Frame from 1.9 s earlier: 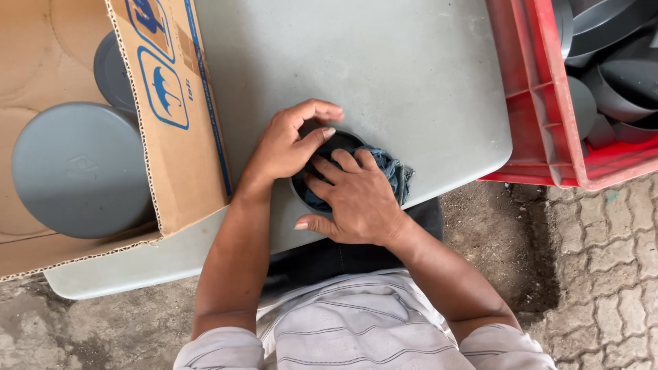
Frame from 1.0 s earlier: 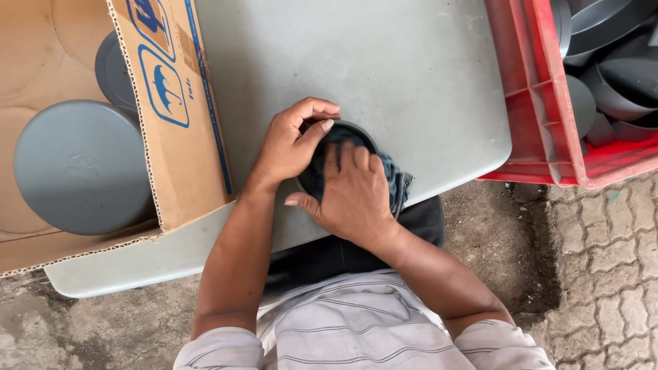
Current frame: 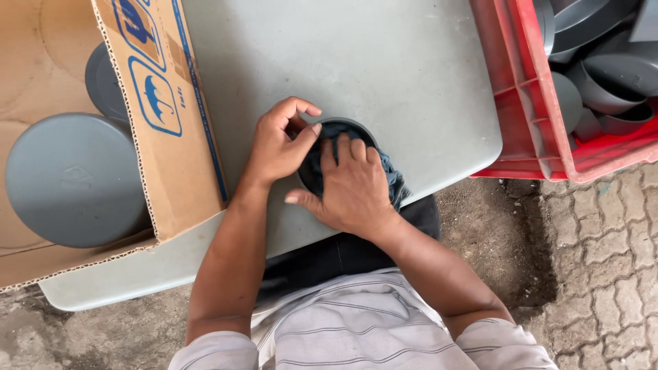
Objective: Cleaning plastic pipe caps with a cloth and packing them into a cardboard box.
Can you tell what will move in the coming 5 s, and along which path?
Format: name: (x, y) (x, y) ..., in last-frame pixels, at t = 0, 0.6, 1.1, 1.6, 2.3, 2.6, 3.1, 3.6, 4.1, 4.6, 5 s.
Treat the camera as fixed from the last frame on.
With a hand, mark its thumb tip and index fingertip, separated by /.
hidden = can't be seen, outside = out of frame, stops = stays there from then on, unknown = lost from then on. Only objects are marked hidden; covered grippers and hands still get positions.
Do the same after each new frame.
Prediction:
left hand: (316, 129)/(318, 115) (316, 121)/(326, 112) (318, 126)/(333, 114) (319, 131)/(324, 116) (315, 125)/(320, 106) (316, 121)/(328, 104) (320, 128)/(320, 109) (317, 120)/(325, 108) (320, 125)/(330, 113) (320, 124)/(323, 102) (314, 115)/(320, 105)
right hand: (289, 198)/(328, 142) (279, 193)/(342, 151) (287, 200)/(313, 153) (298, 220)/(309, 164) (294, 217)/(308, 161) (290, 199)/(323, 144) (293, 225)/(304, 169) (278, 194)/(339, 147) (281, 206)/(315, 151) (285, 216)/(302, 161) (285, 193)/(340, 148)

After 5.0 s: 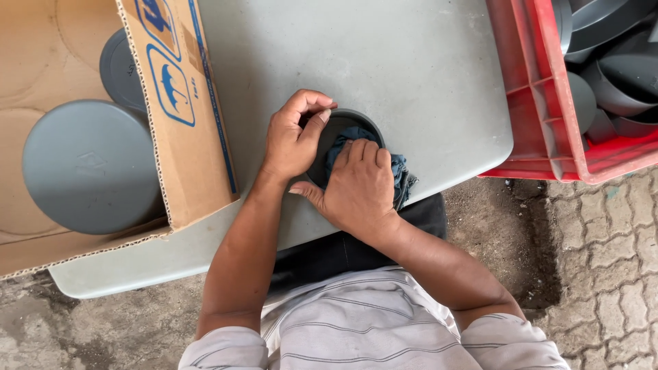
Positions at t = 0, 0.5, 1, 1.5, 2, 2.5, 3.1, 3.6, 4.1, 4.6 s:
blue cleaning cloth: (372, 162) (383, 164) (346, 175) (376, 134) (370, 109) (378, 137) stops
gray plastic pipe cap: (343, 151) (342, 158) (339, 150) (313, 100) (321, 110) (342, 142) (128, 169) outside outside outside
left hand: (326, 112)/(332, 102) (329, 118)/(340, 105) (319, 112)/(326, 104) (266, 104)/(277, 97) (291, 128)/(276, 85) (337, 191)/(292, 111) (190, 298)/outside outside (26, 50)/outside (74, 95)/outside
right hand: (295, 190)/(350, 146) (304, 214)/(319, 174) (320, 202)/(333, 178) (348, 145)/(368, 128) (371, 155)/(377, 89) (372, 185)/(381, 100) (258, 244)/(195, 83) (27, 79)/outside outside outside

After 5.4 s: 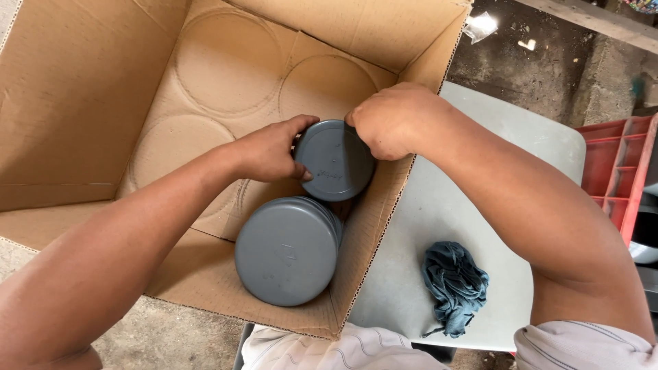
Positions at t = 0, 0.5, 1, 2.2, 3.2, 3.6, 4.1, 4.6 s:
gray plastic pipe cap: (334, 159) (327, 159) (330, 160) (305, 165) stops
gray plastic pipe cap: (286, 254) (175, 179) (194, 112) stops
gray plastic pipe cap: hidden (254, 217) (243, 194) (254, 193) (239, 199) (259, 210) (289, 222) (304, 240)
left hand: (310, 177)/(320, 122) (319, 180)/(300, 137) (308, 178)/(281, 124) (231, 236)/(250, 172) (215, 244)/(224, 194) (227, 254)/(251, 200) (269, 278)/(298, 247) (283, 264)/(277, 200)
right hand: (379, 139)/(381, 141) (367, 161)/(365, 135) (361, 158)/(373, 133) (325, 262)/(293, 231) (306, 281)/(266, 239) (313, 280)/(327, 253) (319, 254)/(289, 200) (322, 264)/(322, 243)

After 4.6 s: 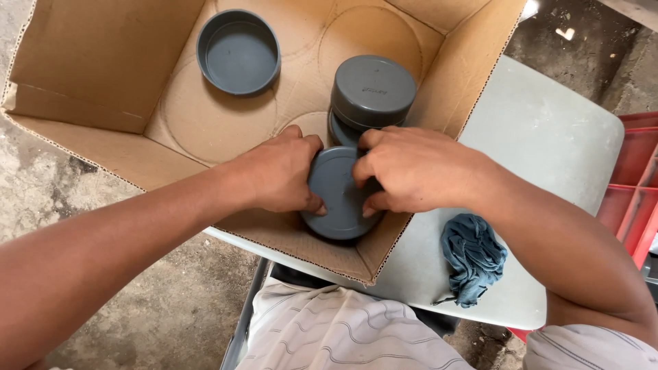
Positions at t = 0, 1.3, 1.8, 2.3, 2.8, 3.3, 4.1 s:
gray plastic pipe cap: (374, 90) (371, 113) (373, 121) (373, 121) (373, 121) (373, 121) hidden
gray plastic pipe cap: (239, 52) (239, 52) (238, 57) (254, 77) (264, 68) (300, 45) (385, 115)
left hand: (322, 211)/(318, 150) (312, 105)/(307, 61) (219, 122)/(221, 80) (226, 125)/(224, 108) (240, 104)/(231, 93) (262, 67)/outside (361, 138)/(371, 59)
right hand: (364, 213)/(363, 195) (383, 119)/(380, 43) (293, 84)/(255, 43) (294, 94)/(282, 85) (270, 82)/(270, 44) (313, 9)/outside (417, 109)/(440, 89)

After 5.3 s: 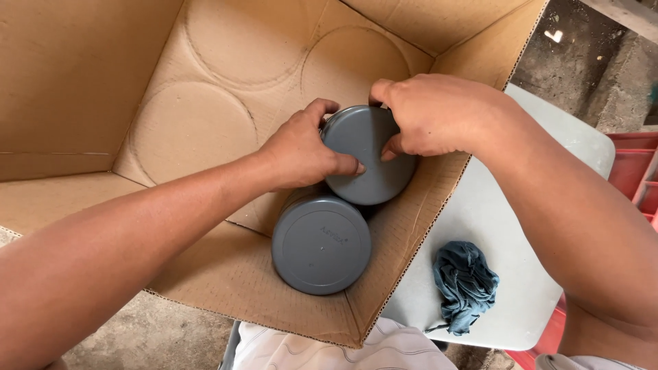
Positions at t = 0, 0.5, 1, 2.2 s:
left hand: (362, 171)/(334, 110) (365, 177)/(331, 116) (360, 168)/(327, 103) (344, 174)/(356, 130)
right hand: (388, 159)/(379, 108) (389, 171)/(368, 108) (391, 171)/(371, 111) (386, 174)/(374, 129)

